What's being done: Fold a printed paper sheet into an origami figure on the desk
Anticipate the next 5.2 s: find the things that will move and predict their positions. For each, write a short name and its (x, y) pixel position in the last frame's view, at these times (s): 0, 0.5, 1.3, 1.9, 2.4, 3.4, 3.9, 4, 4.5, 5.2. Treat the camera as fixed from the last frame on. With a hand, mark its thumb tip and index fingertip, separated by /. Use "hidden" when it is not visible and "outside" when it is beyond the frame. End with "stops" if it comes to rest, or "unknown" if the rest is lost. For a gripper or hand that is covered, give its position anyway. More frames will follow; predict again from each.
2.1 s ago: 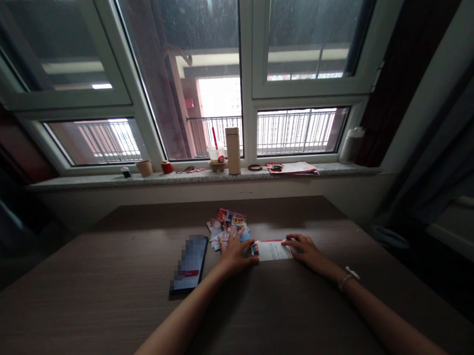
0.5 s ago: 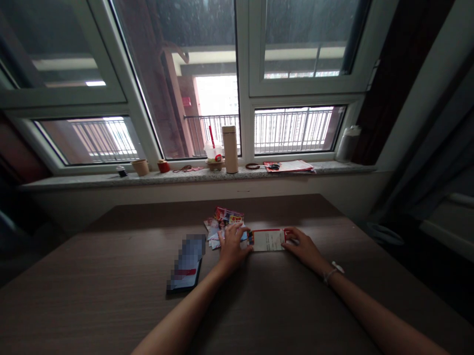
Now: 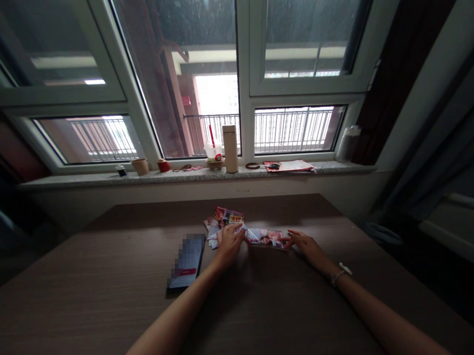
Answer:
printed paper sheet: (267, 242) (268, 250) (268, 251) (266, 251) (267, 251) (267, 244) stops
left hand: (243, 231)/(248, 241) (251, 253)/(251, 245) (254, 254)/(260, 246) (257, 256)/(263, 247) (263, 274)/(265, 249) (261, 256)/(259, 254) (254, 247)/(252, 227) (254, 246)/(253, 226) (255, 248)/(259, 246) (255, 246)/(259, 244)
right hand: (291, 234)/(284, 249) (283, 251)/(280, 247) (280, 254)/(272, 247) (278, 260)/(271, 251) (278, 273)/(271, 249) (279, 254)/(278, 256) (280, 244)/(276, 235) (280, 243)/(277, 229) (277, 248)/(273, 245) (278, 251)/(272, 243)

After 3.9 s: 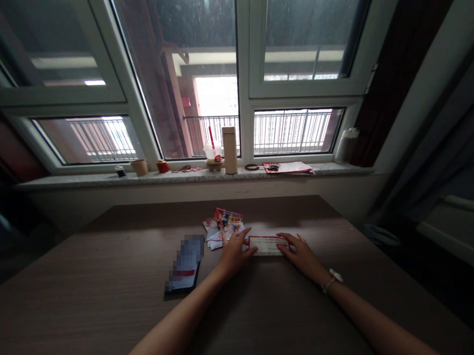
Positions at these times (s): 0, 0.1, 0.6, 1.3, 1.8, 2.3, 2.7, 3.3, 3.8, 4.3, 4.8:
left hand: (253, 249)/(251, 229) (253, 248)/(252, 227) (254, 250)/(258, 247) (254, 247)/(258, 246) (255, 249)/(259, 246) (266, 261)/(267, 261) (261, 258)/(264, 254) (259, 256)/(261, 249) (260, 256)/(262, 247) (261, 255)/(263, 249) (265, 249)/(266, 242)
right hand: (279, 245)/(275, 237) (279, 245)/(276, 230) (276, 250)/(272, 247) (276, 252)/(271, 245) (278, 251)/(269, 242) (276, 250)/(273, 246) (278, 250)/(269, 246) stops

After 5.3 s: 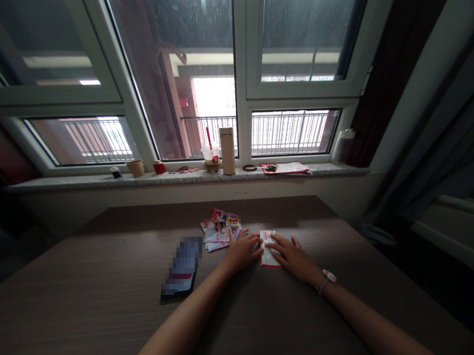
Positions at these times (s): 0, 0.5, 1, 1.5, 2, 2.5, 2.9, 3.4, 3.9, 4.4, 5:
right hand: (273, 254)/(265, 245) (273, 255)/(265, 245) (276, 248)/(269, 243) (276, 245)/(272, 245) (277, 245)/(273, 245) (278, 250)/(274, 245) (280, 258)/(274, 245) (281, 266)/(273, 245) (283, 269)/(273, 247) (281, 264)/(274, 249) (279, 245)/(274, 237)

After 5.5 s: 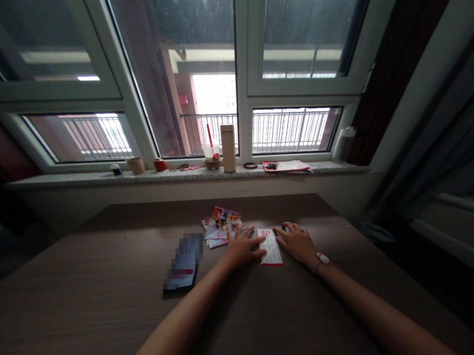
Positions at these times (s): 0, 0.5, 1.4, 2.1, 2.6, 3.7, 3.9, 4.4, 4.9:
right hand: (278, 237)/(274, 229) (279, 235)/(273, 225) (276, 236)/(272, 231) (281, 257)/(275, 242) (280, 255)/(275, 244) (280, 255)/(275, 243) (278, 253)/(276, 244) (279, 260)/(277, 245) (274, 262)/(276, 246)

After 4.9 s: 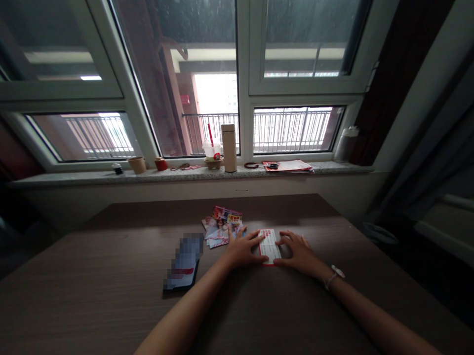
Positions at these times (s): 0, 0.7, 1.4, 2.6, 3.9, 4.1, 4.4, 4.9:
right hand: (274, 263)/(276, 246) (281, 263)/(275, 242) (285, 261)/(283, 260) (281, 242)/(275, 235) (277, 243)/(272, 234) (279, 249)/(273, 238) (281, 260)/(275, 242) (282, 256)/(278, 243)

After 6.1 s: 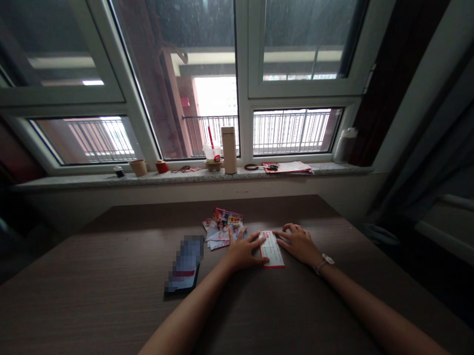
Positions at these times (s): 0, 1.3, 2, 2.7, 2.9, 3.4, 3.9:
left hand: (270, 263)/(267, 238) (260, 251)/(261, 241) (264, 252)/(266, 248) stops
right hand: (279, 239)/(273, 231) (279, 250)/(275, 245) (281, 252)/(276, 251) (277, 243)/(277, 240) (275, 243)/(277, 244) (276, 247)/(270, 241) (277, 249)/(269, 245)

